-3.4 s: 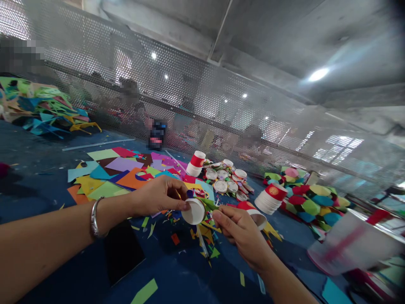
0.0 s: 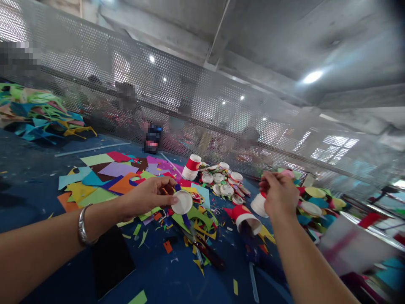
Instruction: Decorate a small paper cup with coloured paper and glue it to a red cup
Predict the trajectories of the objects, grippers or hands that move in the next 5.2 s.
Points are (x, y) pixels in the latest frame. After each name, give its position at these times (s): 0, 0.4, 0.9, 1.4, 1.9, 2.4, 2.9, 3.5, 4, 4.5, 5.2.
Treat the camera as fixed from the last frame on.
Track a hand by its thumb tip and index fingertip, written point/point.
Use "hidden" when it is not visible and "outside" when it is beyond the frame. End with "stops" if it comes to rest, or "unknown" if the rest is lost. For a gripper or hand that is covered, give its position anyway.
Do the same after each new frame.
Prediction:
white paper cup base with blue strips: (182, 202) (181, 203) (183, 201) (180, 193) (180, 193) (178, 187) (191, 190) (183, 176) (175, 174) (181, 199) (187, 214)
left hand: (180, 201)/(178, 191) (179, 204)/(178, 192) (180, 203)/(178, 193) (179, 195)/(176, 191) (180, 194)/(174, 190) (179, 186)/(173, 187) (188, 192)/(182, 192) (181, 180)/(175, 180) (172, 173)/(168, 175) (184, 197)/(178, 186) (188, 217)/(184, 200)

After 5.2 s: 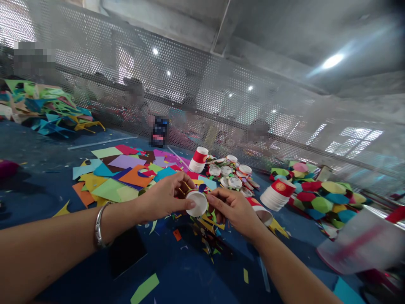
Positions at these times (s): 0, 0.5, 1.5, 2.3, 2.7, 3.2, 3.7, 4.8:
white paper cup base with blue strips: (196, 203) (194, 208) (192, 218) (185, 212) (181, 221) (181, 232) (181, 231) (183, 226)
clear pen with black tip: hidden hidden hidden hidden hidden (205, 237) (205, 237) (220, 206)
left hand: (197, 206)/(192, 190) (198, 205)/(194, 194) (194, 215)/(188, 207) (187, 210)/(187, 196) (182, 220)/(185, 204) (183, 232)/(186, 212) (185, 214)/(186, 206) (178, 244)/(190, 216)
right hand: (206, 197)/(207, 206) (204, 200)/(205, 210) (200, 208)/(204, 220) (206, 223)/(213, 229) (211, 231)/(215, 237) (216, 220)/(224, 223) (207, 229)/(198, 232) (213, 212)/(211, 213)

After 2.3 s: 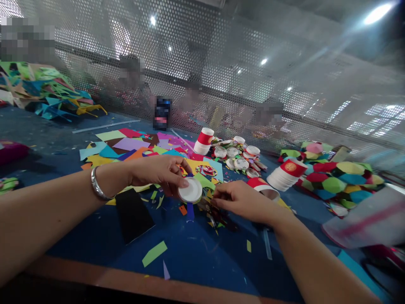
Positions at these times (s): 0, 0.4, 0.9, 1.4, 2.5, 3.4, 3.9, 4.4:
white paper cup base with blue strips: (190, 190) (186, 198) (187, 208) (187, 207) (188, 203) stops
clear pen with black tip: hidden hidden (210, 212) (210, 213) (226, 183) (225, 190) (220, 192) (220, 189)
left hand: (192, 187)/(191, 175) (187, 196)/(190, 183) (189, 207)/(191, 190) (190, 192)/(191, 184) (184, 218)/(195, 194) (187, 214)/(192, 192) stops
right hand: (211, 200)/(218, 206) (216, 207)/(220, 213) (221, 198)/(229, 201) (212, 206)/(204, 208) (218, 190)/(216, 191) (212, 194)/(208, 195) (209, 197)/(205, 198) (209, 192)/(206, 198)

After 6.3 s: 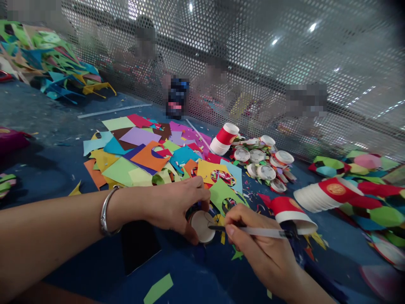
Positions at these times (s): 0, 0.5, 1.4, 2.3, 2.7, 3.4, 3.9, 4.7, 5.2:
clear pen with black tip: (252, 231) (250, 225) (245, 231) (242, 226) (239, 228) (239, 226) (239, 229) (235, 232) (238, 229)
right hand: (231, 223)/(231, 238) (231, 220)/(234, 238) (225, 223)/(227, 240) (223, 219)/(224, 236) (220, 221)/(219, 236) (221, 220)/(217, 234) (220, 222)/(219, 237) (216, 223)/(212, 233) (219, 220)/(214, 232)

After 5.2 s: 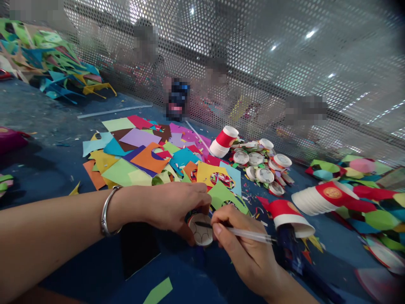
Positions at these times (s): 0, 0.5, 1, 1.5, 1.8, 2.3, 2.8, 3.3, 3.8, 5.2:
clear pen with black tip: (237, 232) (239, 225) (242, 228) (241, 226) (243, 223) (246, 230) stops
right hand: (219, 223)/(214, 235) (220, 217)/(217, 228) (222, 219)/(217, 226) (221, 217)/(219, 229) (224, 216)/(223, 227) (228, 218)/(224, 230) (231, 223)/(224, 232) (226, 222)/(222, 233) (224, 222)/(220, 233) (227, 225)/(223, 235)

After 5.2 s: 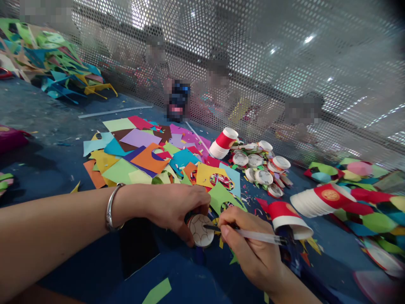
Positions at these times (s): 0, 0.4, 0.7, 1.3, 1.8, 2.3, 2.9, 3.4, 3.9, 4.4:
right hand: (226, 226)/(222, 236) (225, 227)/(222, 239) (224, 225)/(220, 236) (224, 229)/(220, 242) (223, 227)/(220, 240) (222, 225)/(219, 238) (221, 226)/(215, 236) (220, 228)/(215, 239) (223, 229)/(221, 245) (228, 221)/(228, 235)

